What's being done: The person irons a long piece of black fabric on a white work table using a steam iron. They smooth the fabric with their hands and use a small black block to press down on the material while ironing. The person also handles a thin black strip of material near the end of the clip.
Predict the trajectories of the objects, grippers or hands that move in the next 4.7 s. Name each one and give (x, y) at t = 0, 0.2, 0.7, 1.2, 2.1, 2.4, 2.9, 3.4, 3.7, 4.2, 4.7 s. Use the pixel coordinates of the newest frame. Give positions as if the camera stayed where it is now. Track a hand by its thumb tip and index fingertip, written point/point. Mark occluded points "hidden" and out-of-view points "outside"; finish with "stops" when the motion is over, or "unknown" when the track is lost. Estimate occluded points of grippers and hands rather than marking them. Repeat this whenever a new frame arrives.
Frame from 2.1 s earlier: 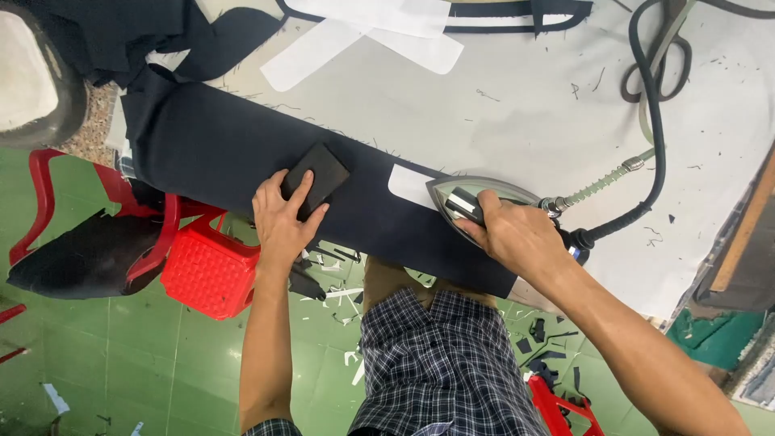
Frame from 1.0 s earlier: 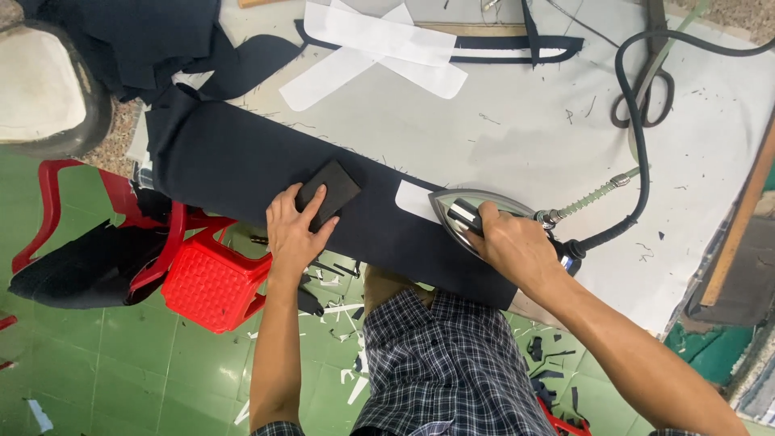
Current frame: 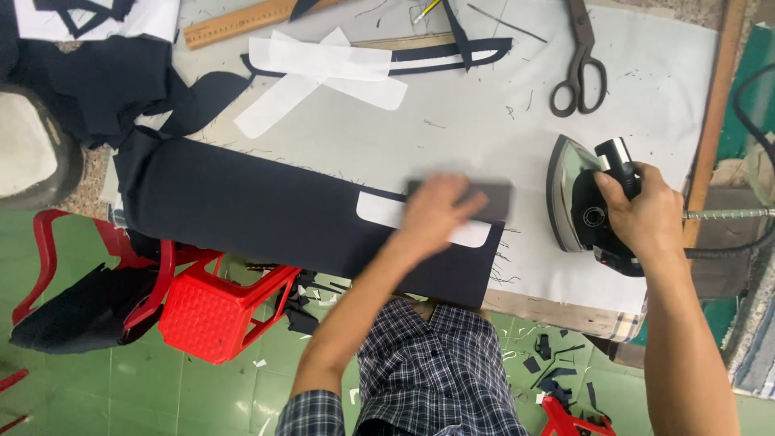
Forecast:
steam iron: (596, 203) (599, 193) (603, 204) (603, 204) (606, 167) (595, 166) (570, 191) (566, 192) (570, 193) (585, 195) (561, 237)
small black pressing block: (460, 200) (404, 127) (397, 116) stops
long black fabric piece: (312, 220) (312, 220) (327, 222) (378, 235) stops
white interfacing strip: (321, 59) (321, 59) (321, 59) (321, 59) (324, 58) (323, 63) (277, 145) (352, 211) stops
left hand: (483, 198)/(470, 190) (415, 153)/(428, 121) (258, 210)/(231, 181) (304, 246)/(281, 216) (311, 89)/(290, 54) (329, 78)/(327, 58) (264, 158)/(266, 166) (317, 241)/(329, 248) (361, 272)/(345, 250) (360, 251)/(339, 221) (356, 249)/(338, 213)
right hand: (601, 175)/(632, 170) (596, 247)/(648, 199) (441, 299)/(462, 271) (506, 332)/(535, 292) (619, 161)/(656, 156) (605, 158)/(642, 165) (579, 184)/(609, 183) (579, 183)/(614, 181) (581, 185)/(614, 174) (581, 177)/(600, 164) (577, 237)/(605, 198)

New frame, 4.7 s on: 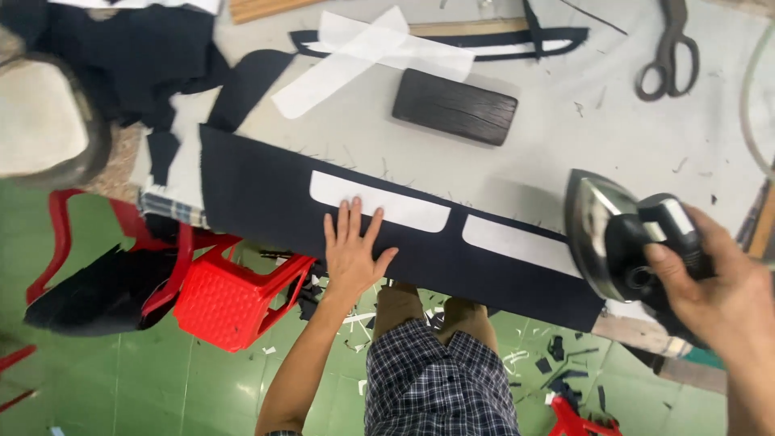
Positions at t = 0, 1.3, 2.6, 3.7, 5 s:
steam iron: (636, 248) (506, 231) (463, 224) (456, 225) (454, 225)
curved black fabric scrap: (247, 86) (247, 86) (247, 86) (238, 86) (178, 106)
left hand: (397, 246)/(381, 206) (399, 241)/(383, 203) (379, 231)/(360, 195) (245, 142)/(220, 127) (370, 234)/(353, 194)
right hand: (656, 249)/(690, 209) (498, 247)/(513, 207) (454, 251)/(464, 220) (442, 240)/(461, 216) (443, 243)/(454, 217)

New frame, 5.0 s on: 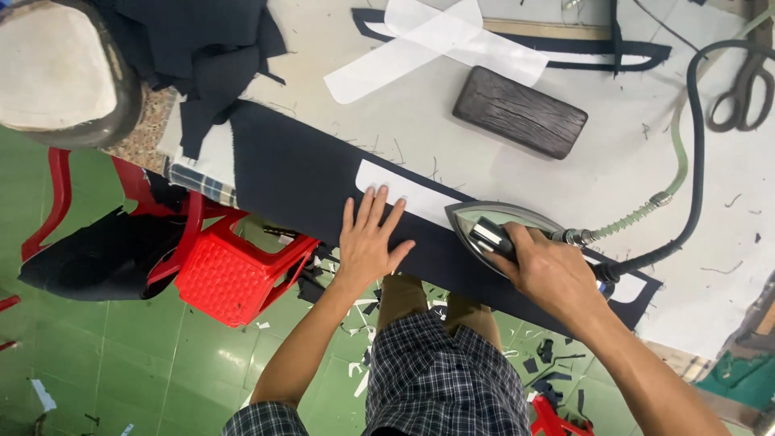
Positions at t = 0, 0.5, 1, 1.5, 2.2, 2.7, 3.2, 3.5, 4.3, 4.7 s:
steam iron: (509, 242) (530, 255) (575, 276) (420, 203) (388, 197) (388, 199) (391, 209) (386, 207) (366, 203) (362, 196)
small black pressing block: (521, 111) (521, 111) (521, 111) (521, 111) (521, 111) (569, 160) (502, 243) (504, 242) (495, 244) (302, 248)
left hand: (417, 240)/(405, 197) (417, 238)/(405, 198) (415, 238)/(402, 197) (335, 225)/(293, 196) (540, 265)/(543, 240) (615, 191)/(592, 148) (567, 240)/(564, 219) (530, 253)/(529, 245) (526, 260)/(546, 239) (322, 269)/(288, 238)
right hand: (496, 260)/(509, 234) (520, 271)/(531, 246) (560, 291)/(581, 261) (399, 219)/(418, 190) (413, 225)/(392, 197) (346, 197)/(370, 177) (352, 203)/(364, 169) (349, 201)/(377, 183) (334, 200)/(357, 172) (334, 209)/(355, 178)

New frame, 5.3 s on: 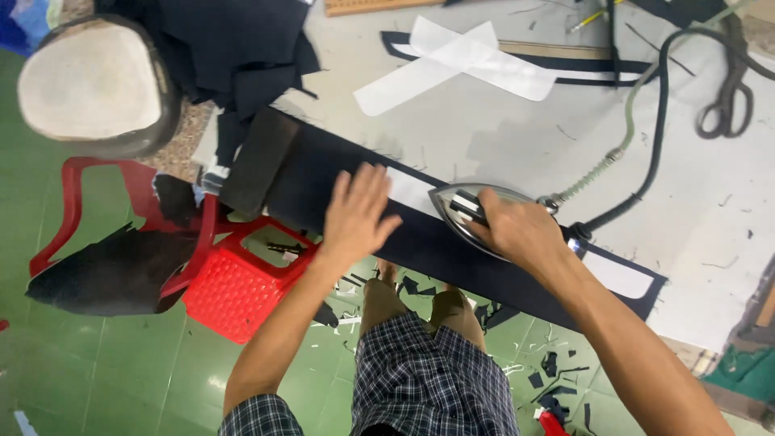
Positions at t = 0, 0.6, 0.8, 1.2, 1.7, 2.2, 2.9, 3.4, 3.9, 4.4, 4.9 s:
steam iron: (490, 218) (521, 229) (524, 233) (527, 244) (533, 253) (539, 251) stops
small black pressing block: (260, 161) (260, 161) (266, 159) (311, 170) (394, 182) stops
left hand: (403, 216)/(391, 177) (417, 224)/(409, 184) (318, 163)/(281, 134) (335, 196)/(312, 164) (409, 205)/(399, 173) stops
right hand: (471, 227)/(487, 208) (511, 243)/(520, 222) (513, 243)/(522, 223) (514, 246)/(525, 227) (511, 251)/(523, 228) (511, 252)/(524, 230) stops

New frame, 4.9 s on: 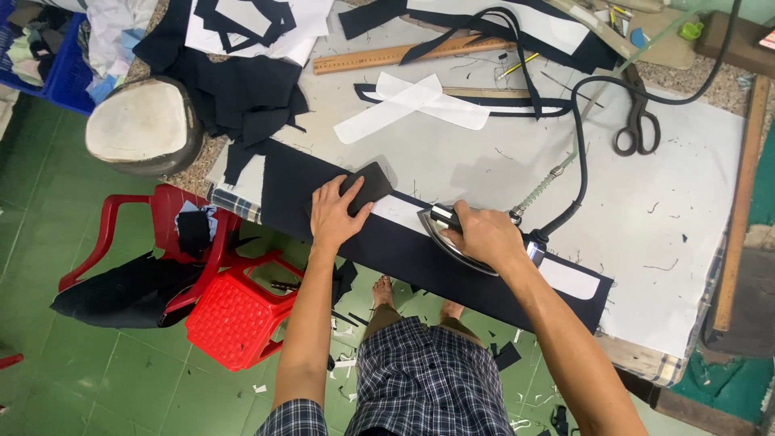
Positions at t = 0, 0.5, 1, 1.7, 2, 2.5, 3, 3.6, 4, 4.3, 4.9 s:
steam iron: (472, 236) (473, 238) (472, 238) (470, 235) (467, 236) (462, 228) (407, 209) (393, 203) (391, 204) (386, 204) (370, 199)
small black pressing block: (364, 188) (364, 188) (364, 187) (367, 188) (316, 171) (293, 167) (296, 190) (486, 257) (485, 245) (489, 243) (474, 232)
left hand: (371, 204)/(362, 178) (371, 204)/(363, 178) (371, 204)/(362, 178) (370, 206)/(364, 178) (331, 187)/(315, 163) (315, 179)/(287, 158) (309, 203)/(289, 179) (495, 269)/(509, 251) (490, 262)/(509, 236) (494, 270)/(508, 237) (480, 252)/(490, 230)
right hand: (449, 236)/(461, 219) (449, 236)/(461, 219) (447, 236)/(461, 219) (446, 233)/(453, 210) (443, 233)/(455, 209) (444, 229)/(464, 215) (390, 208)/(407, 192) (366, 199)/(378, 179) (364, 198)/(382, 183) (360, 198)/(379, 182) (344, 189)/(352, 170)

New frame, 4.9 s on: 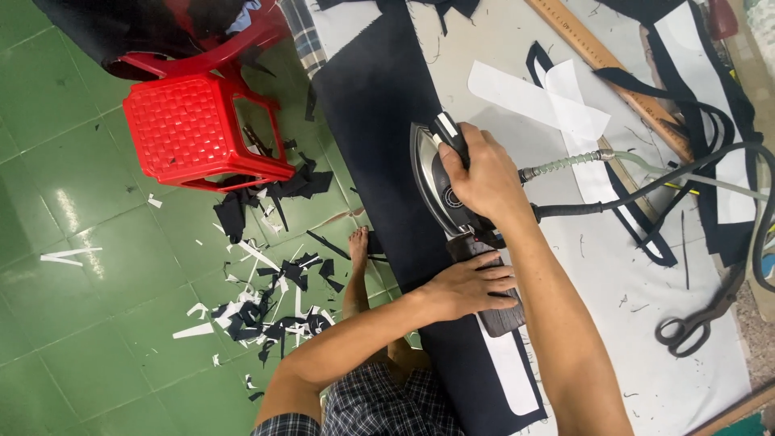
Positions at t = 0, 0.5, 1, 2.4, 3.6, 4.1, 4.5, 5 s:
steam iron: (451, 179) (450, 170) (440, 152) (452, 180) (452, 173) (447, 160) (440, 145) (434, 132)
left hand: (478, 308)/(509, 302) (481, 329)/(522, 301) (486, 332)/(519, 301) (480, 309)/(477, 277) (478, 299)/(478, 275) (526, 315)/(515, 298) (518, 305)/(516, 282) (516, 300)/(517, 277)
right hand: (441, 145)/(460, 132) (432, 146)/(462, 145) (422, 127)/(454, 125) (432, 142)/(460, 148) (433, 142)/(458, 142) (427, 134)/(455, 133) (421, 119)/(450, 119) (420, 101)/(446, 103)

